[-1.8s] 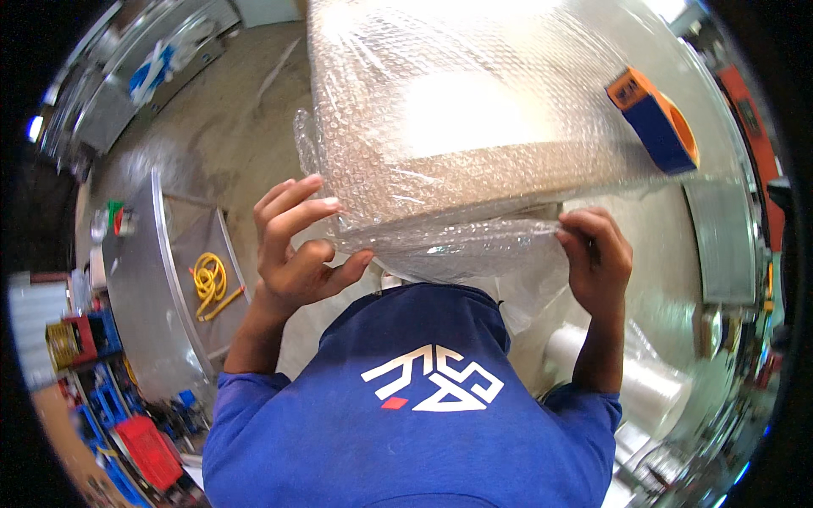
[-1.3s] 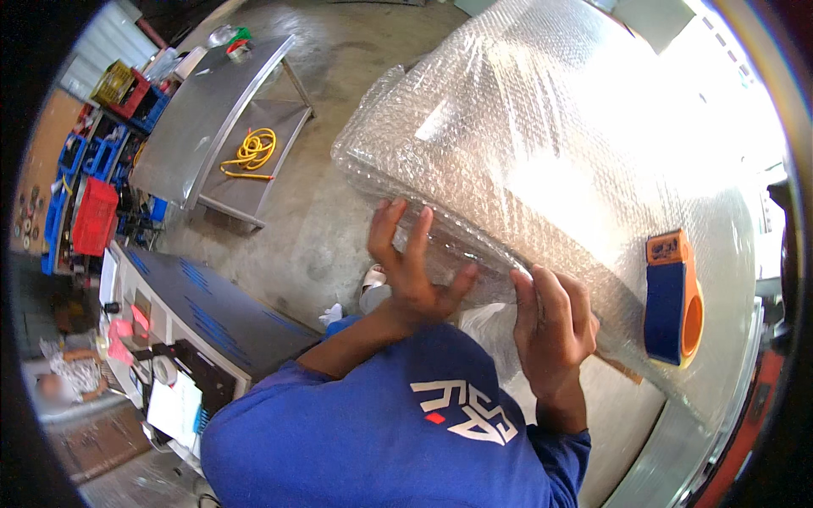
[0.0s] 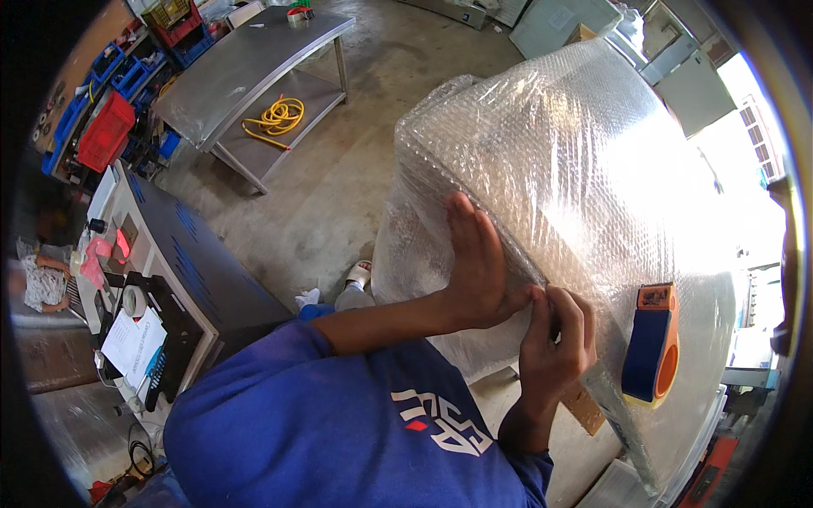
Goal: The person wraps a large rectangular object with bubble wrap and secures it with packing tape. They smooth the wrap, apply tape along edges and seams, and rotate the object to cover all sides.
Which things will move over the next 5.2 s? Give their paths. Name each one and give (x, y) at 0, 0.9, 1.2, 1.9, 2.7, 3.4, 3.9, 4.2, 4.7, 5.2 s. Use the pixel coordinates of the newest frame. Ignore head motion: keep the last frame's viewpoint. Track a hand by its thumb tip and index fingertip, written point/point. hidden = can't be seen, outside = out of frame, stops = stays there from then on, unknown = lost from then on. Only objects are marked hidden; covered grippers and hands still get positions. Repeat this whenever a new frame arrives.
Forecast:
orange and blue tape dispenser: (652, 345) (654, 358) (725, 276) (426, 207) (420, 195) (430, 189) (431, 185) (434, 184) (441, 175) (448, 179)
clear bubble wrap sheet: (438, 254) (456, 251) (451, 241) (442, 237) (429, 230) (453, 234) (452, 234) (446, 231) (439, 234) (435, 234)
left hand: (536, 293)/(477, 212) (551, 310)/(534, 240) (565, 311)/(557, 247) (583, 305)/(591, 266) (460, 241)/(384, 204) (545, 306)/(525, 305) (550, 313)/(527, 296) (549, 299)/(463, 246) (552, 287)/(421, 213) (550, 294)/(455, 201)
right hand: (541, 295)/(550, 291) (645, 385)/(663, 375) (717, 342)/(734, 312) (403, 215)/(457, 164) (423, 201)/(458, 157) (420, 186)/(446, 137) (416, 182)/(455, 136) (419, 180)/(454, 131) (408, 172)/(441, 120) (445, 169)/(474, 123)

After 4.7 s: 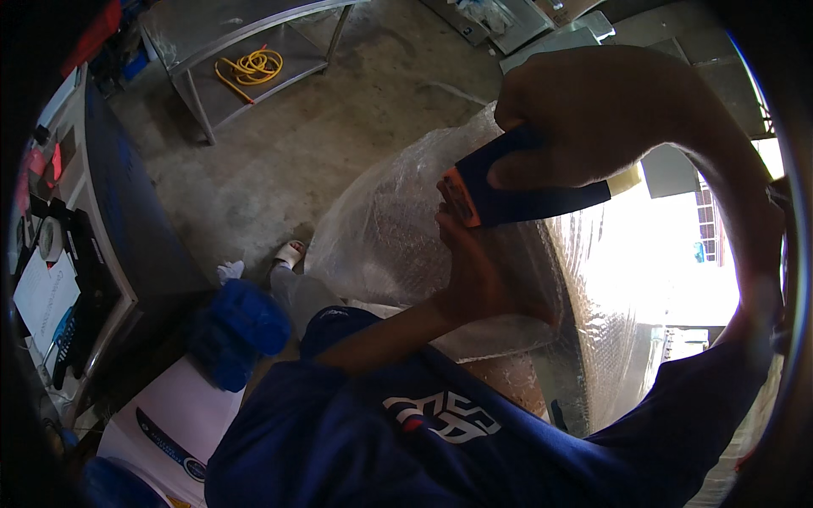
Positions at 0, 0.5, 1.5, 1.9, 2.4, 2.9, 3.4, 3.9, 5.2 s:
orange and blue tape dispenser: (514, 184) (518, 191) (583, 158) (614, 178) (561, 143) (677, 201) outside (527, 478) hidden
clear bubble wrap sheet: (406, 235) (399, 233) (436, 238) (432, 267) (409, 274) (406, 298) (406, 298) (406, 298) (419, 392)
left hand: (547, 316)/(445, 212) (539, 321)/(471, 209) (484, 238)/(474, 176) (500, 228)/(518, 190) (491, 229)/(513, 186) (508, 235)/(533, 185) (514, 170)/(526, 147) (480, 149)/(442, 91) (398, 401)/(404, 377)
right hand: (503, 170)/(534, 131) (536, 183)/(562, 149) (604, 148)/(608, 135) (639, 169)/(655, 166) (611, 149)/(632, 140) (674, 225)/(684, 227) outside (501, 470)/(488, 474) (468, 390)/(473, 373)

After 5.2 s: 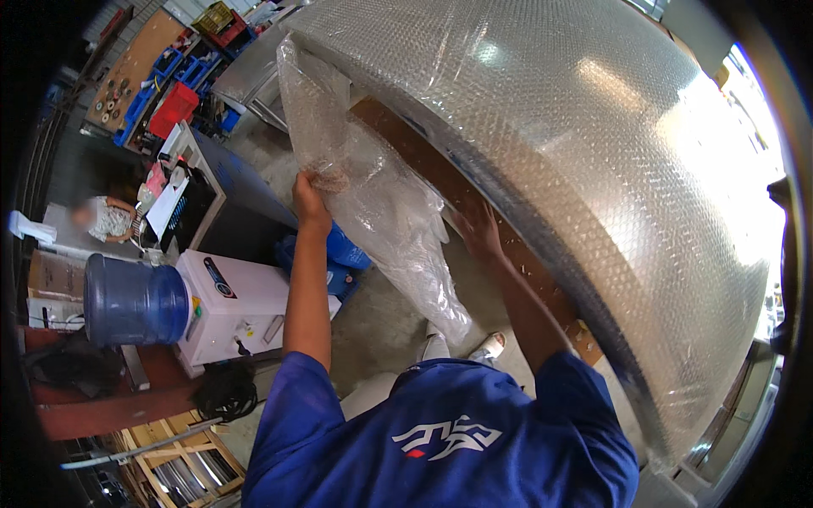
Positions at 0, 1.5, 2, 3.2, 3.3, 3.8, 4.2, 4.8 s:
clear bubble wrap sheet: (375, 203) (400, 248) (442, 317) (472, 365) (477, 371) (564, 425) (609, 453) (621, 445)
left hand: (307, 170)/(323, 163) (349, 286)/(347, 275) (338, 306)/(332, 296) (453, 393)/(447, 393) (462, 399)/(455, 398) (582, 454)/(573, 454) (624, 470)/(613, 479) (650, 460)/(642, 467)
right hand: (452, 217)/(463, 203) (472, 353)/(477, 346) (527, 407)/(524, 400) (545, 428)/(547, 422) (550, 426)/(551, 419) (599, 454)/(603, 445) (637, 471)/(643, 463) (662, 451)/(663, 444)

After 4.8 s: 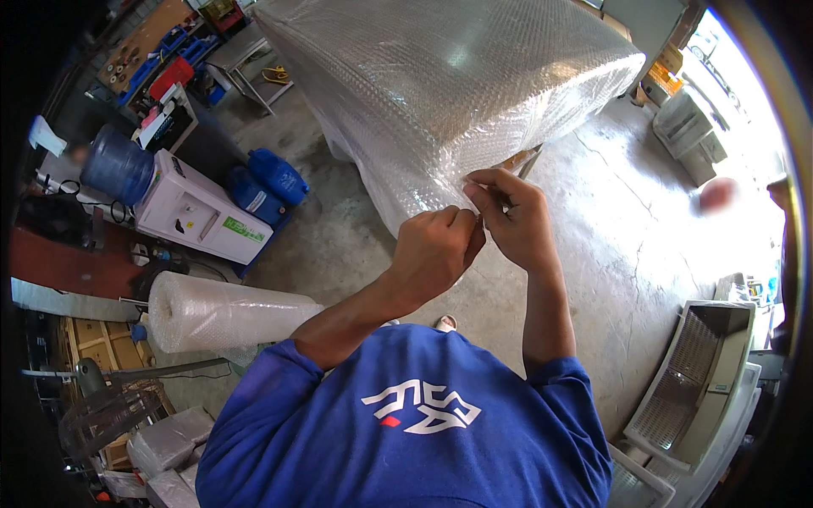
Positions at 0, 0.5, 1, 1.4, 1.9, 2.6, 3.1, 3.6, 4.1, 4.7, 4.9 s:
clear bubble wrap sheet: (394, 171) (407, 173) (410, 151) (416, 160) (403, 170) (448, 187) (456, 200) (459, 197) (471, 189) (480, 167) (480, 177)
left hand: (476, 228)/(463, 236) (498, 228)/(489, 225) (506, 202)/(493, 208) (507, 206)/(492, 214) (510, 206)/(505, 203) (478, 187)/(503, 135) (475, 187)/(488, 150) (476, 191)/(484, 156) (478, 166)/(503, 142) (454, 154)/(474, 141) (438, 147)/(459, 134)
right hand: (471, 189)/(471, 183) (485, 200)/(491, 186) (525, 187)/(517, 176) (525, 185)/(518, 176) (521, 189)/(515, 181) (514, 182)/(516, 179) (516, 182)/(524, 181) (529, 204)/(538, 202) (505, 141)/(513, 139) (514, 155)/(516, 156) (514, 190)/(504, 190)

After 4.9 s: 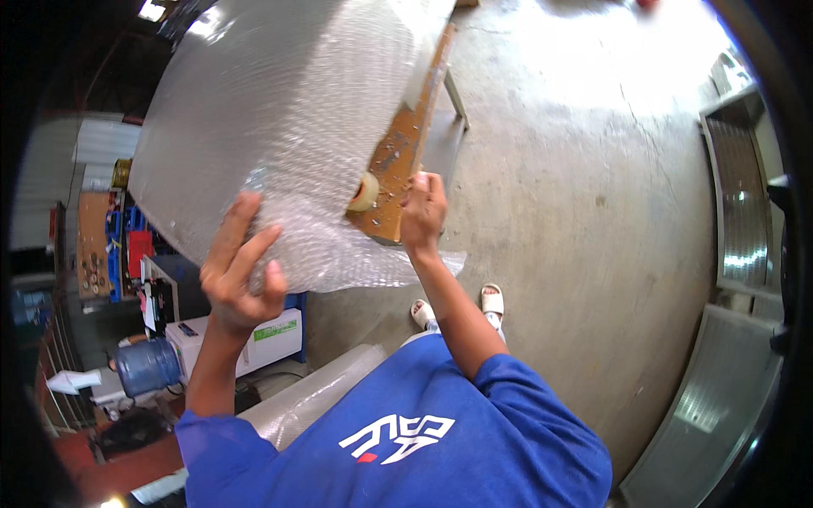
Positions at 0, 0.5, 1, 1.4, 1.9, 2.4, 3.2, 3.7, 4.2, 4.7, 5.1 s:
orange and blue tape dispenser: (363, 192) (381, 233) (409, 213) (433, 196) (475, 204) (339, 258) (365, 175) (396, 92) (399, 111) (482, 138) (470, 227)
clear bubble wrap sheet: (330, 241) (326, 253) (338, 243) (341, 247) (327, 259) (316, 282) (319, 261) (316, 256) (324, 258) (330, 272) (330, 272)
left hand: (264, 263)/(272, 228) (266, 274)/(274, 235) (292, 252)/(292, 228) (306, 210)/(285, 224) (308, 182)/(282, 104) (317, 163)/(299, 95) (329, 163)/(306, 102) (325, 164)/(300, 108) (316, 167)/(291, 112) (316, 162)/(289, 109) (302, 329)/(292, 230)
right hand: (418, 175)/(412, 180) (333, 206)/(330, 187) (383, 219)/(383, 204) (442, 210)/(441, 203) (517, 246)/(519, 198) (416, 275)/(398, 234) (399, 202)/(430, 148) (417, 116)/(448, 73) (401, 120)/(447, 105) (479, 108)/(482, 129) (484, 244)/(478, 199)

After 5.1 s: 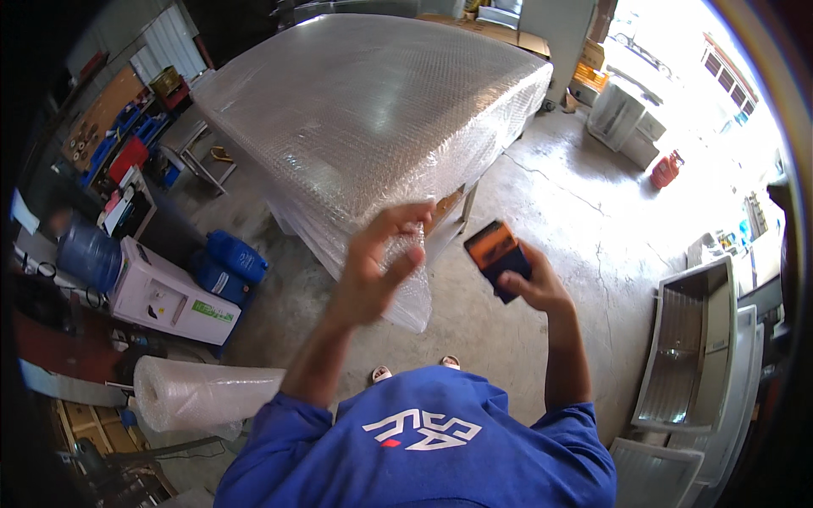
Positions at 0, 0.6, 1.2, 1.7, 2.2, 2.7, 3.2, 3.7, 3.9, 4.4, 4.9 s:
orange and blue tape dispenser: (499, 260) (470, 258) (425, 205) (468, 179) (483, 174) (508, 222) (526, 232) (464, 188) (425, 186) (355, 152) (331, 163)
left hand: (424, 251)/(427, 204) (420, 262)/(422, 251) (337, 235)/(322, 228) (381, 226)/(358, 204) (381, 224)/(361, 204) (384, 222)/(362, 202) (453, 259)/(421, 231) (433, 241)/(432, 219) (406, 241)/(406, 231) (386, 263)/(382, 269) (396, 190)/(364, 223)
right hand: (498, 277)/(496, 256) (488, 295)/(483, 239) (430, 227)/(455, 196) (460, 202)/(493, 186) (478, 187)/(507, 187) (502, 206)/(513, 234) (539, 249)/(519, 224) (507, 185)/(478, 150) (457, 171)/(422, 147) (372, 150)/(328, 129) (350, 158)/(312, 146)

